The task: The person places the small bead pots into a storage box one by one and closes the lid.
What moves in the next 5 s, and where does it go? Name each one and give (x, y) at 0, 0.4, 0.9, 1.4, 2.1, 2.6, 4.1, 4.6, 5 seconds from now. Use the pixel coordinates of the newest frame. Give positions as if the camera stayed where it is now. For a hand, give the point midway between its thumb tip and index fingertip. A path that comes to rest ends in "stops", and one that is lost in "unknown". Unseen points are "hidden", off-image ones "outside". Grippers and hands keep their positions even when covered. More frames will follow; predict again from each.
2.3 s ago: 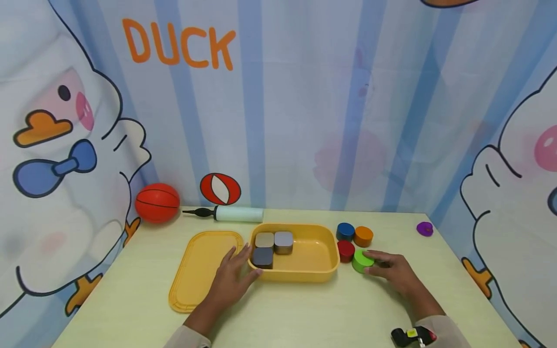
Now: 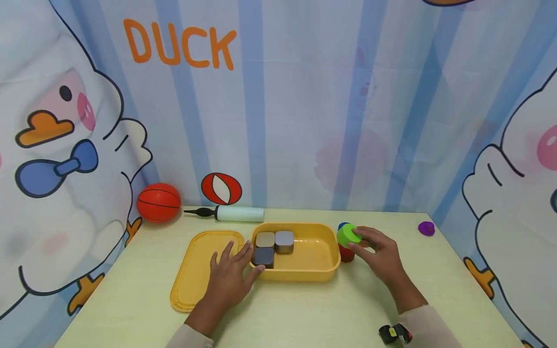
green round bead pot: (348, 235) (323, 237) (303, 239) (295, 245) (289, 255) (286, 257) stops
right hand: (345, 233) (321, 234) (303, 236) (296, 240) (288, 250) (287, 253) (298, 239) (320, 231) (336, 232)

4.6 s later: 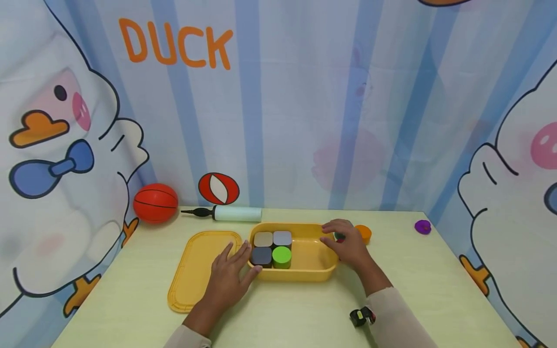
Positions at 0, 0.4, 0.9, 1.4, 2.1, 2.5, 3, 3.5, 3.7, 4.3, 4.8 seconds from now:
red round bead pot: (345, 249) (345, 249) (345, 249) (344, 250) (344, 250) (343, 249) (350, 240) (350, 233) (348, 230) (328, 224) (314, 226)
right hand: (318, 230) (334, 231) (339, 236) (338, 241) (337, 243) (338, 241) (346, 234) (346, 228) (343, 226) (326, 220) (313, 222)

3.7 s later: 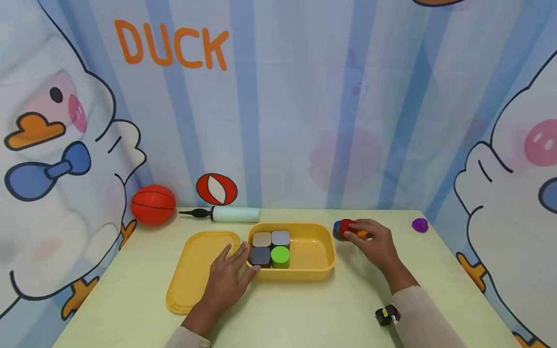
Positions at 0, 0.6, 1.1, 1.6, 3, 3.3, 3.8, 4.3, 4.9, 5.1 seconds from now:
red round bead pot: (346, 229) (326, 223) (312, 225) (304, 229) (299, 237) stops
right hand: (341, 225) (324, 219) (311, 221) (304, 225) (297, 234) (298, 234) (297, 236) (310, 220) (340, 221) (347, 223)

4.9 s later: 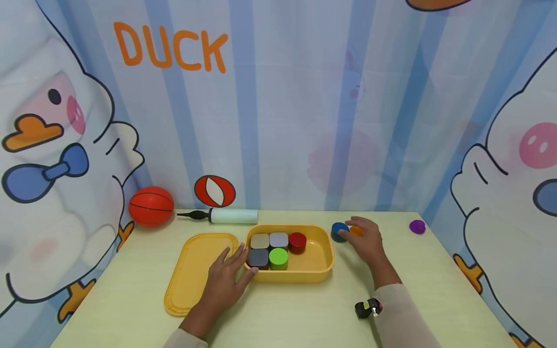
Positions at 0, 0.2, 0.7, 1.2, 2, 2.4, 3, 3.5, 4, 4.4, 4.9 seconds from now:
orange round bead pot: (357, 232) (357, 232) (358, 234) (357, 234) (359, 235) (361, 231) (353, 228) (334, 228) (316, 238) (307, 247) (304, 256)
right hand: (338, 223) (345, 224) (351, 228) (349, 230) (355, 230) (356, 226) (349, 225) (331, 226) (317, 235) (307, 243) (304, 249)

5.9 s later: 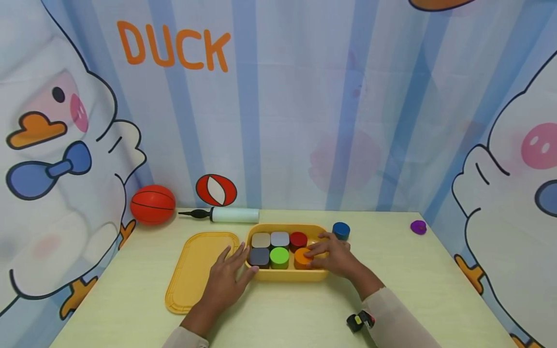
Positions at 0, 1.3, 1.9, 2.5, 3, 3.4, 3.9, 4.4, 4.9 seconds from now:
right hand: (304, 252) (304, 252) (306, 245) (329, 222) (332, 222) (332, 223) (333, 226) (338, 224) (338, 227)

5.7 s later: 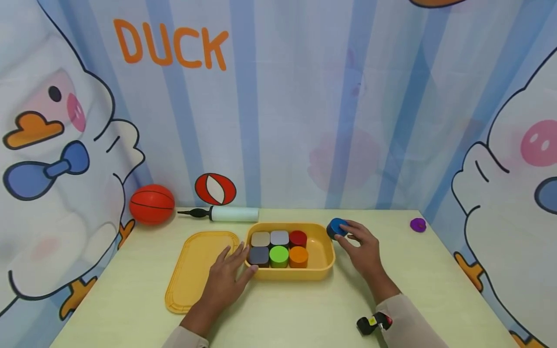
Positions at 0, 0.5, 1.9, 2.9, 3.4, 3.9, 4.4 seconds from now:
blue round bead pot: (337, 228) (323, 233) (315, 246) stops
left hand: (254, 250) (254, 250) (255, 249) (255, 250) (254, 250) (242, 243) (221, 241)
right hand: (332, 226) (321, 231) (312, 240) (313, 244) (312, 242) (310, 238) (288, 232)

